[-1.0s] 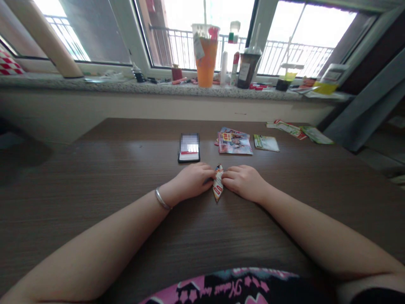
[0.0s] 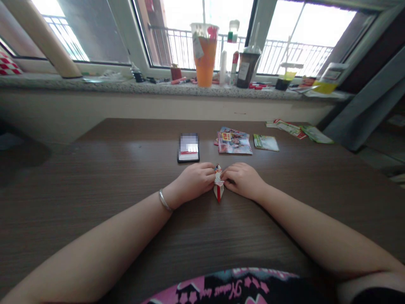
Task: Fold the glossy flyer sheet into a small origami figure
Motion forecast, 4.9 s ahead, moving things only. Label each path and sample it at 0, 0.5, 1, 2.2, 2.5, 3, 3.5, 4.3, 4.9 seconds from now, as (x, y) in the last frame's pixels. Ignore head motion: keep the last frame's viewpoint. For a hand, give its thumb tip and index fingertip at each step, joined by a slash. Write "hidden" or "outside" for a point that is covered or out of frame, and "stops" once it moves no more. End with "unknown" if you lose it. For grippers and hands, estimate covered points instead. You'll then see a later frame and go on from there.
left hand: (217, 182)/(217, 182) (215, 181)/(216, 180) (215, 178)/(213, 179) (217, 177)/(215, 176) (217, 178)/(217, 177) (216, 180)/(220, 170) (216, 181)/(216, 175) (215, 177)/(216, 177) (214, 181)/(215, 180)

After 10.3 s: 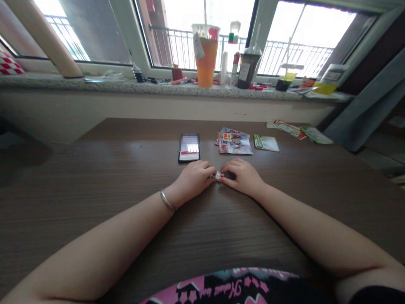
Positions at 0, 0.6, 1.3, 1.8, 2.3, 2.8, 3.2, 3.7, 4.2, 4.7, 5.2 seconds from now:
left hand: (215, 178)/(213, 177) (216, 180)/(213, 178) (215, 176)/(213, 177) (214, 175)/(212, 177) (215, 177)/(218, 172) (215, 178)/(214, 179) (215, 178)/(214, 179) (214, 177)/(216, 176) (219, 185)/(223, 180) (218, 178)/(216, 179) (216, 178)/(214, 182)

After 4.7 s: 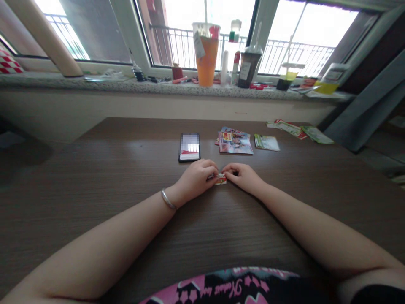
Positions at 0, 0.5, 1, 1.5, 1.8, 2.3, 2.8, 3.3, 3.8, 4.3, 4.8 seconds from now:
red and white folded flyer paper: (221, 179) (219, 179) (220, 180) (220, 177) (219, 173) (217, 174) (219, 168) (217, 167) (221, 170) stops
left hand: (219, 178)/(217, 178) (217, 178)/(215, 181) (216, 182)/(217, 183) (215, 182)/(216, 178) (215, 175)/(214, 174) (220, 174)/(218, 176) (223, 177)/(222, 165) (223, 173)/(218, 162) (220, 173)/(221, 167) (219, 171)/(216, 171) (219, 172)/(215, 171)
right hand: (225, 175)/(222, 175) (225, 179)/(224, 181) (222, 187)/(224, 183) (226, 179)/(226, 178) (227, 179)/(224, 178) (222, 177)/(221, 181) (222, 173)/(224, 172) (222, 178)/(221, 174) (226, 172)/(224, 171) stops

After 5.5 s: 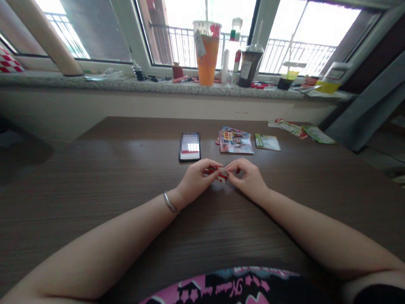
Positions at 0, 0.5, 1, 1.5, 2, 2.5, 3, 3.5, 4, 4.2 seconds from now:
red and white folded flyer paper: (221, 175) (223, 176) (223, 176) (223, 177) (220, 178) (219, 172) (220, 169) (219, 171) (218, 170) (220, 166)

